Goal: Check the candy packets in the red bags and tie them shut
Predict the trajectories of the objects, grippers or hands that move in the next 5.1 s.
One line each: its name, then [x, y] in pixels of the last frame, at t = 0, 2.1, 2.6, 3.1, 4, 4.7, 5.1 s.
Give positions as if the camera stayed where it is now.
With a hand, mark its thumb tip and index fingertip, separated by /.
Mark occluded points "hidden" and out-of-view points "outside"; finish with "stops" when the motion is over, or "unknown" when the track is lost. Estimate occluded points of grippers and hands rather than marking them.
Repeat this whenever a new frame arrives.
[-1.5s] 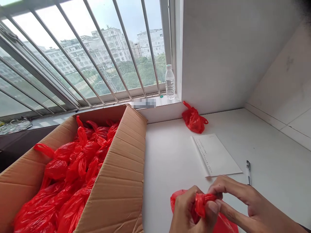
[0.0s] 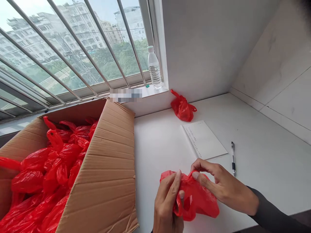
small red plastic bag of candy: [192, 195] [63, 182] [62, 168] stops
small red plastic bag of candy: [183, 109] [183, 109] [177, 108] [168, 143] [199, 228] outside outside
left hand: [180, 194]/[180, 174] [72, 158]/[70, 160] unknown
right hand: [193, 171]/[194, 179] [194, 150]/[191, 149] [175, 111]/[177, 109] [176, 144]/[172, 139] [213, 185]/[207, 183] [236, 180]/[231, 179] [216, 213]/[210, 217]

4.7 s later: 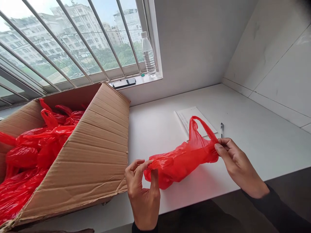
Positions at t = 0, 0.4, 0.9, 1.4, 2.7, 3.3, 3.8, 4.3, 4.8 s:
small red plastic bag of candy: [179, 162] [178, 163] [184, 160] [171, 163] [169, 168] [170, 170] [174, 169] [177, 161] [183, 159]
right hand: [216, 143]/[213, 146] [193, 165]/[188, 171] [186, 158]/[179, 146] [182, 163]/[176, 158] [172, 167]/[167, 164] [178, 173]/[172, 172] unknown

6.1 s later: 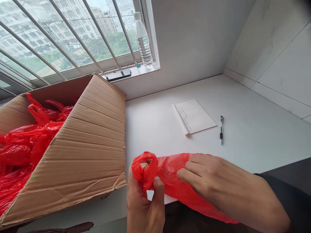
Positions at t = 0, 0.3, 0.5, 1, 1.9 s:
small red plastic bag of candy: [177, 178] [184, 176] [180, 167] [185, 182] [171, 182]
left hand: [157, 171]/[152, 161] [152, 176]/[153, 166] [152, 169]/[147, 170] [164, 163]/[163, 167] [145, 174]/[145, 175]
right hand: [202, 179]/[197, 192] [193, 150]/[205, 159] [205, 145]/[198, 145] [206, 172]/[202, 176] [179, 189]/[178, 191]

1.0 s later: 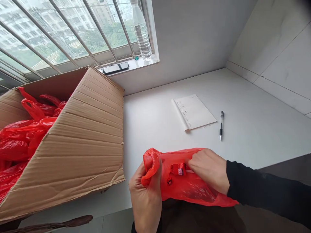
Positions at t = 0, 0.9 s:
small red plastic bag of candy: [182, 178] [168, 178]
left hand: [161, 160]/[161, 163] [141, 171]/[142, 171]
right hand: [204, 168]/[200, 172] [176, 184]/[175, 186]

